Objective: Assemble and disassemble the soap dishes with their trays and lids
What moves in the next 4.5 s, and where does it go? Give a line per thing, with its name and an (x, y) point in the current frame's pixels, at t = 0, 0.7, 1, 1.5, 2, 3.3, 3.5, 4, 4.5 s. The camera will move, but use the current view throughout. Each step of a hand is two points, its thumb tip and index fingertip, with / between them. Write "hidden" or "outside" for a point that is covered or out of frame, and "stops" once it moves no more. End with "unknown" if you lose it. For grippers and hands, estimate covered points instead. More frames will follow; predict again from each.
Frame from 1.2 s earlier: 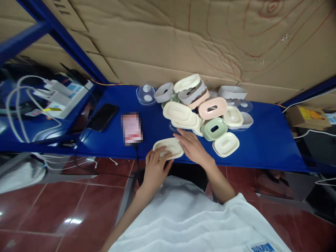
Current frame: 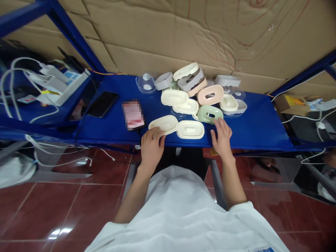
cream oval tray: (163, 126) (158, 119) (159, 115) stops
green slotted soap dish: (210, 115) (190, 131) (188, 129) (187, 126) (187, 125) (177, 122) (175, 125) (168, 126) (175, 117)
clear plastic lid: (180, 115) (180, 115) (180, 115) (180, 115) (180, 115) (180, 115) (180, 115) (196, 127) (187, 120)
left hand: (164, 136)/(165, 133) (160, 127)/(156, 120) (150, 121)/(126, 111) (145, 123)/(124, 112) (142, 122)/(123, 107) (172, 139)/(175, 135) (172, 142)/(173, 138) (164, 146)/(166, 140) (174, 142)/(173, 128)
right hand: (212, 132)/(212, 121) (194, 143)/(191, 136) (193, 141)/(190, 135) (193, 140)/(190, 133) (192, 139)/(190, 132) (187, 139)/(181, 133) (191, 125)/(182, 119) (190, 133)/(196, 128) (198, 135)/(193, 123)

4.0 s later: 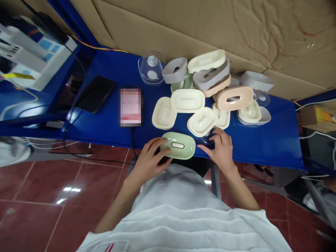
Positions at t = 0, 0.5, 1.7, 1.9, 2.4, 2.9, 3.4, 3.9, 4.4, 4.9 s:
cream oval tray: (164, 113) (164, 113) (163, 112) (166, 118) (165, 120) stops
green slotted soap dish: (178, 146) (193, 142) (268, 138) (288, 145) (288, 145) (288, 145) (288, 145) (288, 145) (276, 134) (281, 134)
clear plastic lid: (207, 138) (201, 137) (268, 135) (285, 133) stops
cream oval tray: (202, 122) (202, 122) (202, 122) (202, 122) (202, 118) (198, 127) (198, 126) (197, 127) (199, 132) (205, 141)
gray slotted soap dish: (264, 116) (264, 116) (264, 116) (264, 116) (264, 116) (264, 116) (264, 116) (264, 116) (264, 116) (252, 129)
clear plastic lid: hidden hidden hidden hidden hidden hidden (257, 119) (244, 122) (249, 123) (249, 123)
cream oval tray: (250, 111) (250, 111) (250, 111) (250, 111) (250, 111) (259, 109) (271, 104) (258, 118) stops
left hand: (169, 156)/(171, 151) (180, 152)/(182, 139) (178, 138)/(178, 126) (174, 139)/(173, 129) (191, 140)/(200, 132) (190, 142)/(197, 137) (191, 141)/(197, 137) (192, 142)/(196, 140) (191, 144)/(200, 139) (194, 150)/(202, 145)
right hand: (199, 143)/(207, 138) (209, 151)/(206, 137) (252, 142)/(270, 137) (221, 138)/(225, 126) (245, 131)/(242, 124) (245, 128)/(249, 116) (248, 121)/(253, 112) (244, 130)/(242, 123) (267, 132)/(278, 124) (243, 140)/(248, 133)

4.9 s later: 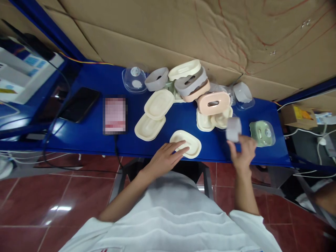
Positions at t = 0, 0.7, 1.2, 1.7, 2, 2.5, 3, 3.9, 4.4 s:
cream oval tray: (150, 127) (150, 127) (150, 127) (150, 127) (150, 127) (150, 127) (150, 127) (149, 125) (175, 140)
cream oval tray: (186, 143) (180, 150) hidden hidden hidden hidden hidden hidden hidden
gray slotted soap dish: (234, 130) (184, 137) (179, 140) (181, 141) (180, 140) (182, 141) (180, 141) (244, 134) (244, 132)
clear plastic lid: (226, 124) (226, 124) (226, 124) (226, 124) (225, 129) (203, 141) (181, 139) (245, 132) (247, 131)
cream oval tray: (222, 118) (222, 118) (222, 118) (222, 118) (222, 118) (222, 118) (222, 118) (222, 118) (215, 128)
left hand: (180, 154)/(187, 148) (176, 152)/(180, 140) (176, 153)/(179, 142) (175, 151)/(179, 142) (174, 150)/(180, 142) (175, 152)/(179, 138) (175, 152)/(176, 132) (159, 142)/(160, 131) (165, 153)/(176, 151)
right hand: (227, 141)/(232, 134) (184, 155)/(182, 145) (187, 156)/(181, 147) (195, 152)/(194, 141) (220, 137)/(230, 124) (208, 151)/(209, 138) (187, 153)/(184, 141) (237, 139)/(254, 135) (207, 139)/(208, 130)

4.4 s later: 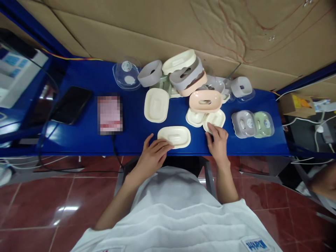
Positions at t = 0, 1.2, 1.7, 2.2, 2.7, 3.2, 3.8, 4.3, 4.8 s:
cream oval tray: (174, 137) (153, 130) (153, 130) (153, 130) (153, 130) (153, 130) (153, 130) (169, 131) (176, 133)
cream oval tray: (214, 121) (210, 134) (190, 141) hidden hidden hidden hidden hidden hidden
pink slotted soap dish: (205, 101) (206, 102) (206, 137) (189, 139) (185, 140) (187, 138) (196, 134) (226, 118) hidden
clear plastic lid: hidden (216, 85) (216, 85) (216, 85) (214, 86) (188, 136) (198, 133) (228, 116) hidden
gray slotted soap dish: (215, 85) (215, 85) (215, 85) (215, 85) (215, 85) (215, 85) (215, 85) (215, 85) (211, 103)
left hand: (165, 150)/(175, 147) (184, 152)/(194, 147) (186, 149)/(196, 142) (178, 148)/(184, 145) (177, 149)/(183, 146) (180, 148)/(182, 133) (177, 147)/(179, 134) (166, 146)/(176, 140) (168, 144)/(172, 137)
right hand: (207, 134)/(207, 124) (212, 114)/(211, 109) (209, 153)/(204, 146) (204, 134)/(200, 125) (206, 88)/(213, 71) (193, 150)/(195, 136) (199, 147)/(202, 136) (218, 125)/(232, 113) (212, 116)/(210, 110)

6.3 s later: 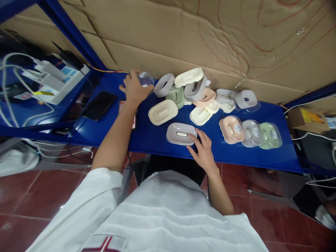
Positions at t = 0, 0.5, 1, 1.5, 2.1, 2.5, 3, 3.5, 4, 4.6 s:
gray slotted soap dish: (182, 134) (182, 132) (180, 134) (299, 141) (276, 138) stops
clear plastic lid: (145, 79) (183, 131) (181, 133) (302, 139) (284, 139) stops
cream oval tray: (163, 112) (163, 112) (163, 112) (164, 110) (171, 126) (177, 128) (176, 133) hidden hidden hidden
gray slotted soap dish: (195, 89) (195, 89) (195, 89) (195, 89) (195, 89) (195, 89) (190, 121) (179, 133) stops
left hand: (155, 82)/(140, 76) (175, 142)/(186, 129) (175, 147)/(181, 132) (170, 134)/(169, 119) (168, 139)/(173, 134) (172, 140)/(176, 137) (170, 143)/(173, 140) (173, 143)/(175, 135) (173, 143)/(173, 138) (176, 146)/(174, 141)
right hand: (189, 147)/(189, 134) (187, 146)/(189, 129) (188, 147)/(183, 136) (271, 149)/(309, 148) (252, 146)/(260, 136) (189, 112)/(183, 104) (197, 136)/(192, 129) (183, 147)/(175, 139) (188, 109)/(185, 102) (200, 103)/(209, 102)

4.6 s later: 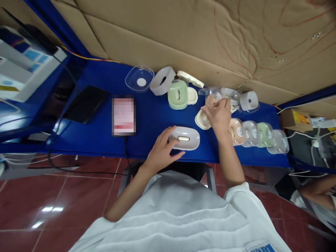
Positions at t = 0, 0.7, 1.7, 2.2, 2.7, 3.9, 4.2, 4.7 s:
gray slotted soap dish: (249, 101) (249, 101) (249, 101) (249, 101) (249, 101) (188, 128) (172, 136) (179, 127)
gray slotted soap dish: (184, 139) (184, 140) (188, 143) (191, 143) hidden (293, 141) stops
clear plastic lid: (212, 95) (184, 136) (188, 140) (192, 140) hidden (296, 140) stops
cream oval tray: (203, 120) (203, 120) (203, 120) (203, 120) (203, 120) (203, 120) (203, 119) (197, 129)
left hand: (182, 151)/(179, 145) (182, 151)/(178, 129) (182, 154)/(180, 135) (182, 152)/(181, 133) (180, 148)/(182, 139) (178, 149)/(183, 136) (172, 148)/(178, 142) (185, 138)/(186, 132)
right hand: (206, 104)/(215, 103) (187, 154)/(183, 142) (190, 157)/(182, 148) (194, 156)/(194, 142) unknown

